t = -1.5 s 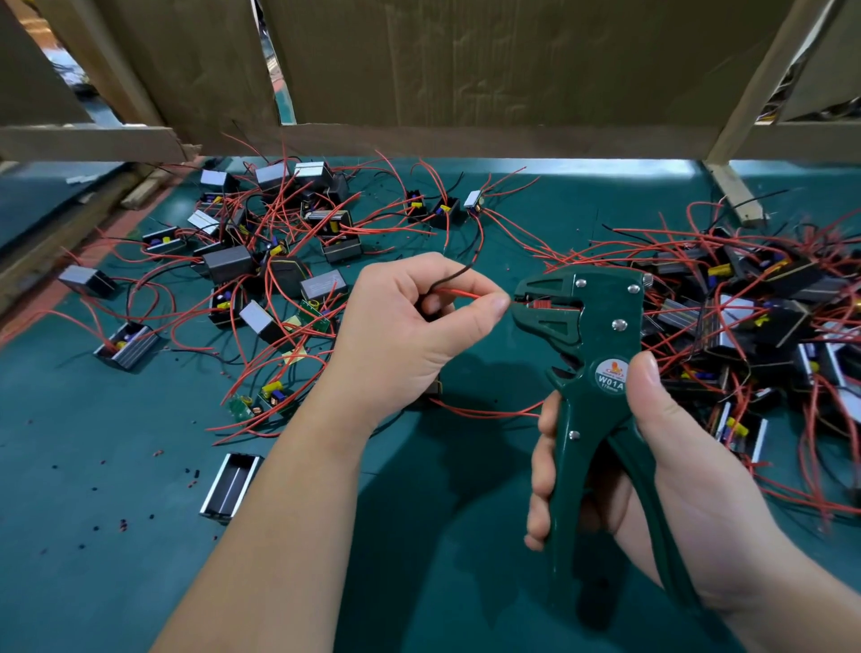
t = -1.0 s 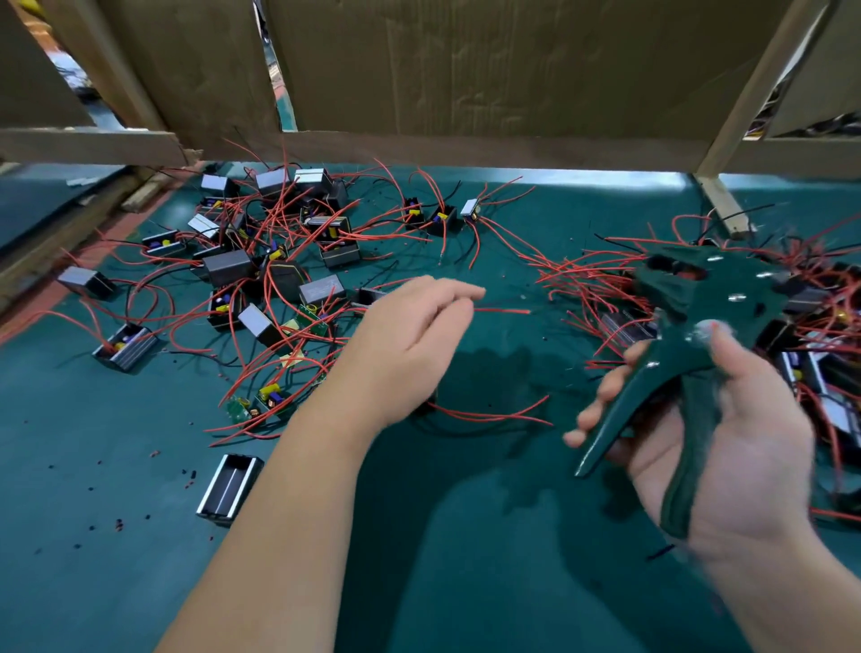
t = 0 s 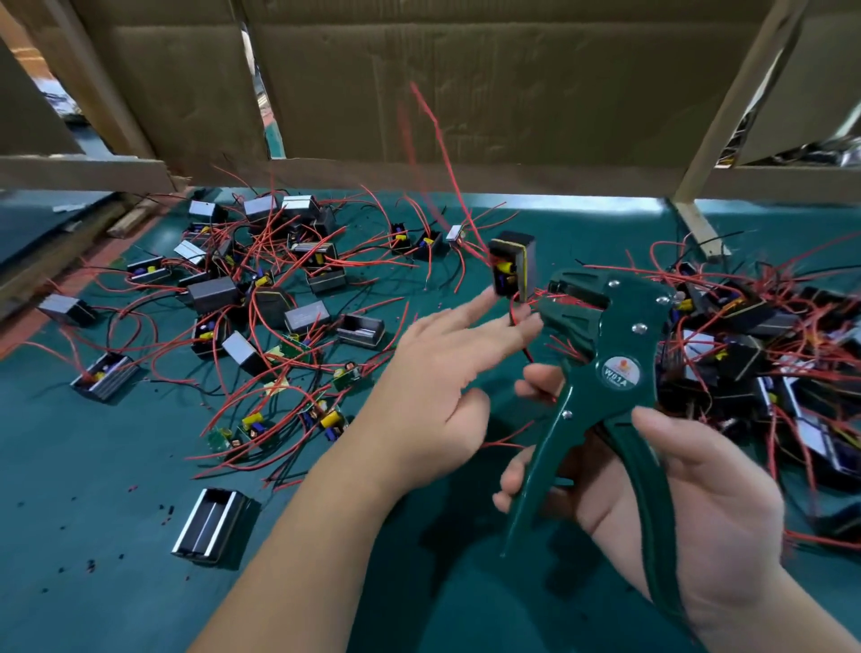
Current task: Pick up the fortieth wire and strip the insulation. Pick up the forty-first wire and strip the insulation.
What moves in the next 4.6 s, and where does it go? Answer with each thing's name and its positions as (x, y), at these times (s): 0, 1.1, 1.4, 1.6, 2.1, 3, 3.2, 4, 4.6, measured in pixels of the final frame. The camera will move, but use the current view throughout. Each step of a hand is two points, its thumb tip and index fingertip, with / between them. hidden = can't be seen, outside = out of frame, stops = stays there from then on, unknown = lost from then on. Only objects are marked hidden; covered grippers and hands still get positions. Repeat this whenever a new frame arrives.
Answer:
green wire stripper: (611, 373) (751, 384) (602, 388) (599, 377) (631, 368) (623, 369) (625, 368) (618, 368) (584, 373)
metal-cased module with wires: (513, 265) (634, 304) stops
metal-cased module with wires: (307, 318) (307, 318) (307, 318) (307, 318) (325, 319) (321, 282) (332, 280) (387, 292) (416, 384)
small green circuit board with wires: hidden hidden hidden hidden hidden (367, 184) (359, 172) (295, 245) (295, 245)
left hand: (456, 394)/(534, 308) (349, 316)/(345, 273) (270, 343)/(279, 286) (297, 357)/(310, 304) (315, 327)/(339, 335) (336, 278)/(321, 233) (345, 295)/(325, 225) (373, 327)/(411, 251) (426, 282)/(459, 307)
right hand: (645, 423)/(521, 375) (651, 413)/(614, 381) (561, 461)/(539, 389) (586, 414)/(539, 394) (597, 392)/(567, 396) (623, 420)/(562, 403) (628, 417)/(566, 402) (634, 424)/(560, 391) (609, 442)/(504, 373)

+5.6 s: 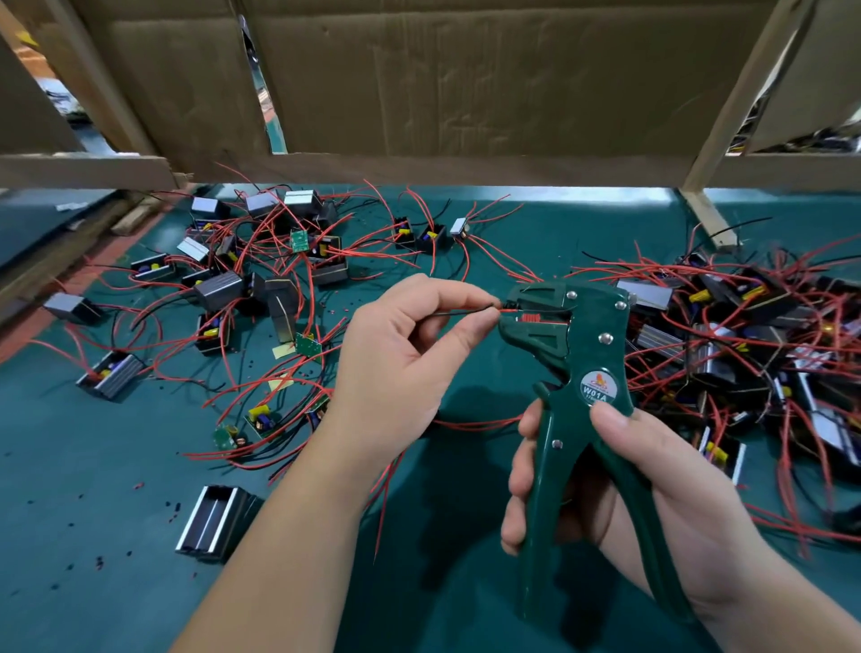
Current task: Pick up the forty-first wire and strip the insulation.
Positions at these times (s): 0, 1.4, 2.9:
green wire stripper: (589, 386) (576, 385) (574, 399)
left hand: (493, 308)/(501, 301) (489, 325)/(499, 325) (472, 314)/(479, 330)
right hand: (577, 426)/(507, 442) (576, 396)/(509, 428) (588, 399)/(514, 458)

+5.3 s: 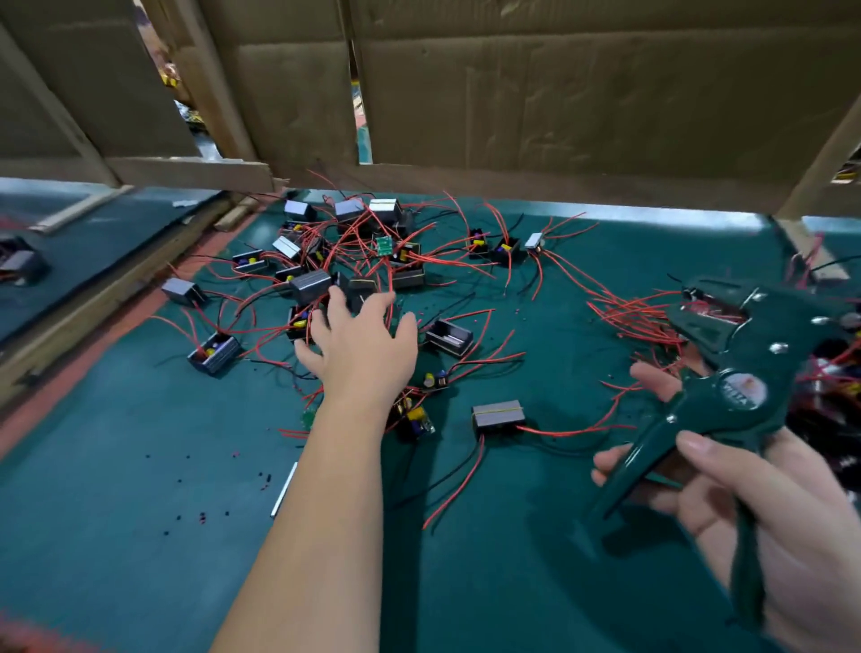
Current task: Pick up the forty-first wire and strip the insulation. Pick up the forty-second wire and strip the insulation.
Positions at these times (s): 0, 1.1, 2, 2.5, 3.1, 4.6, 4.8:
green wire stripper: (733, 392) (736, 387) (691, 396) (703, 393) (750, 391) (670, 419) (677, 418)
metal-cased module with wires: (361, 292) (415, 271) (514, 373) (518, 408) (521, 437) hidden hidden
left hand: (407, 312)/(395, 297) (406, 246)/(422, 252) (512, 274)/(557, 287) (563, 337)/(570, 341) (600, 384)/(600, 392) (565, 345)/(572, 345) (569, 343)/(576, 342)
right hand: (686, 433)/(689, 369) (687, 449)/(668, 375) (662, 476)/(608, 375) (701, 480)/(601, 379) (741, 454)/(631, 368) (637, 480)/(593, 451) (669, 460)/(601, 455)

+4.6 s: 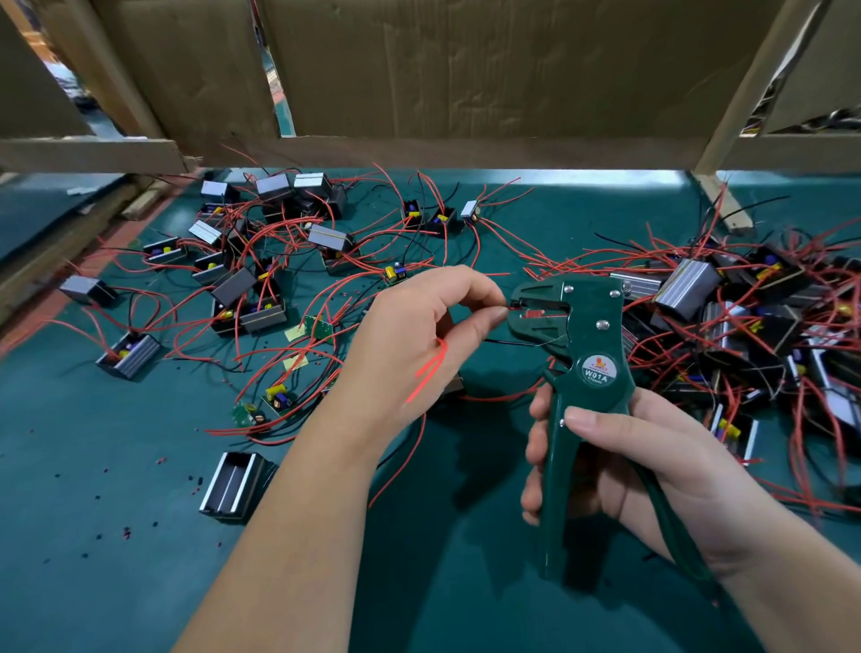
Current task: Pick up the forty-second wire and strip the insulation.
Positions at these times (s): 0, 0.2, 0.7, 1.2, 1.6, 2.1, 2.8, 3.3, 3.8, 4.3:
green wire stripper: (591, 372) (595, 370) (620, 357) (651, 346) (582, 372) (600, 373) (626, 356) (605, 352) (641, 333) (728, 298)
metal-cased module with wires: hidden hidden hidden hidden (459, 355) (471, 362) (486, 370) (493, 345) (565, 318) (677, 261)
left hand: (495, 310)/(502, 309) (499, 307)/(505, 306) (495, 311)/(499, 303) (490, 303)/(490, 315) (499, 300)/(505, 296) (504, 305)/(512, 304) (488, 321)/(520, 284) (476, 296)/(467, 240) (478, 258)/(510, 275) (424, 239)/(481, 267)
right hand: (560, 434)/(525, 411) (585, 411)/(531, 414) (609, 365)/(564, 414) (618, 382)/(576, 386) (601, 439)/(501, 407) (591, 438)/(532, 435) (601, 372)/(570, 418) (620, 398)/(514, 380) (657, 372)/(537, 308) (726, 373)/(617, 304)

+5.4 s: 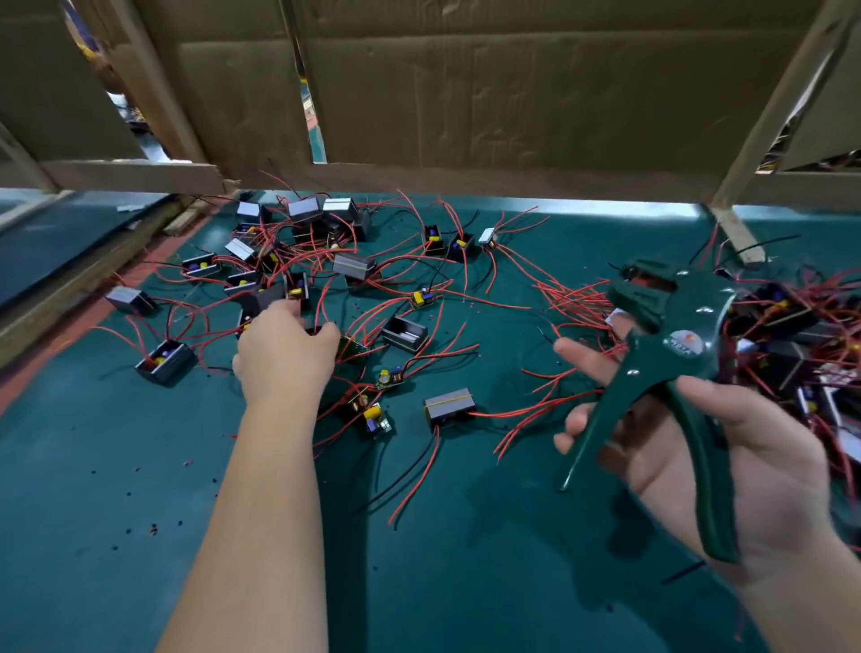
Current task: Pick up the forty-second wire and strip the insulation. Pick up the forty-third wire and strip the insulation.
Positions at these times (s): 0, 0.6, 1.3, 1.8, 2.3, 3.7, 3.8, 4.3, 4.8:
green wire stripper: (674, 347) (652, 363) (653, 364) (654, 366) (657, 363) (659, 369) (659, 369) (656, 370) (644, 368)
metal-cased module with wires: hidden (362, 285) (429, 287) (438, 282) (478, 195) (475, 231) stops
metal-cased module with wires: (273, 295) (273, 295) (273, 295) (273, 295) (273, 295) (283, 212) (322, 212) (450, 209) (532, 389)
left hand: (327, 319)/(295, 302) (352, 264)/(349, 265) (395, 286)/(410, 272) (436, 306)/(427, 289) (452, 231)/(479, 183) (318, 222)/(301, 213) (345, 223)/(332, 229) (436, 199)/(460, 191) (515, 339)/(512, 313)
right hand: (707, 398)/(589, 327) (624, 404)/(602, 373) (642, 395)/(602, 370) (648, 395)/(608, 375) (647, 396)/(600, 372) (652, 397)/(602, 372) (651, 398)/(598, 374) (634, 391)/(612, 388) (640, 400)/(591, 372)

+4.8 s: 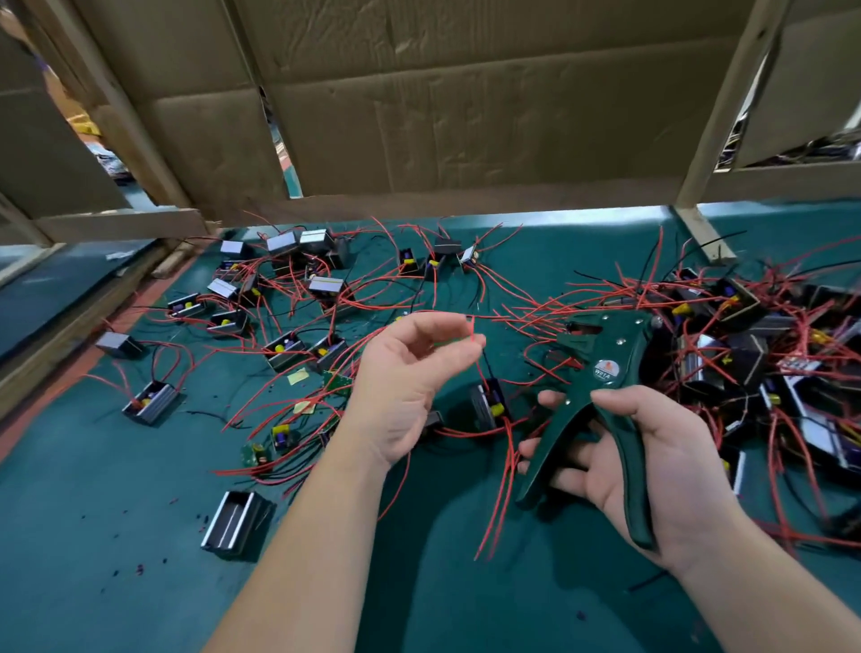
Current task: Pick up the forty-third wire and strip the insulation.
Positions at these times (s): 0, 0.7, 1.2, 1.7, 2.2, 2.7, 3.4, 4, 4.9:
green wire stripper: (600, 373) (588, 370) (568, 373) (556, 387) (576, 400) (558, 398) (592, 374) (557, 399) (558, 399)
metal-cased module with wires: (490, 403) (477, 408) (492, 402) (434, 407) hidden hidden (431, 385) hidden hidden
left hand: (478, 354)/(473, 330) (477, 362)/(461, 363) (486, 348)/(494, 326) (470, 333)/(479, 330) (479, 338)/(492, 322) (481, 343)/(489, 322) (451, 323)/(465, 330) (476, 337)/(481, 338) (476, 341)/(486, 346)
right hand: (594, 405)/(555, 380) (586, 401)/(539, 383) (585, 423)/(513, 395) (575, 440)/(499, 427) (533, 423)/(547, 462) (559, 421)/(510, 465) (598, 389)/(547, 423) (561, 428)/(504, 438) (567, 422)/(512, 465)

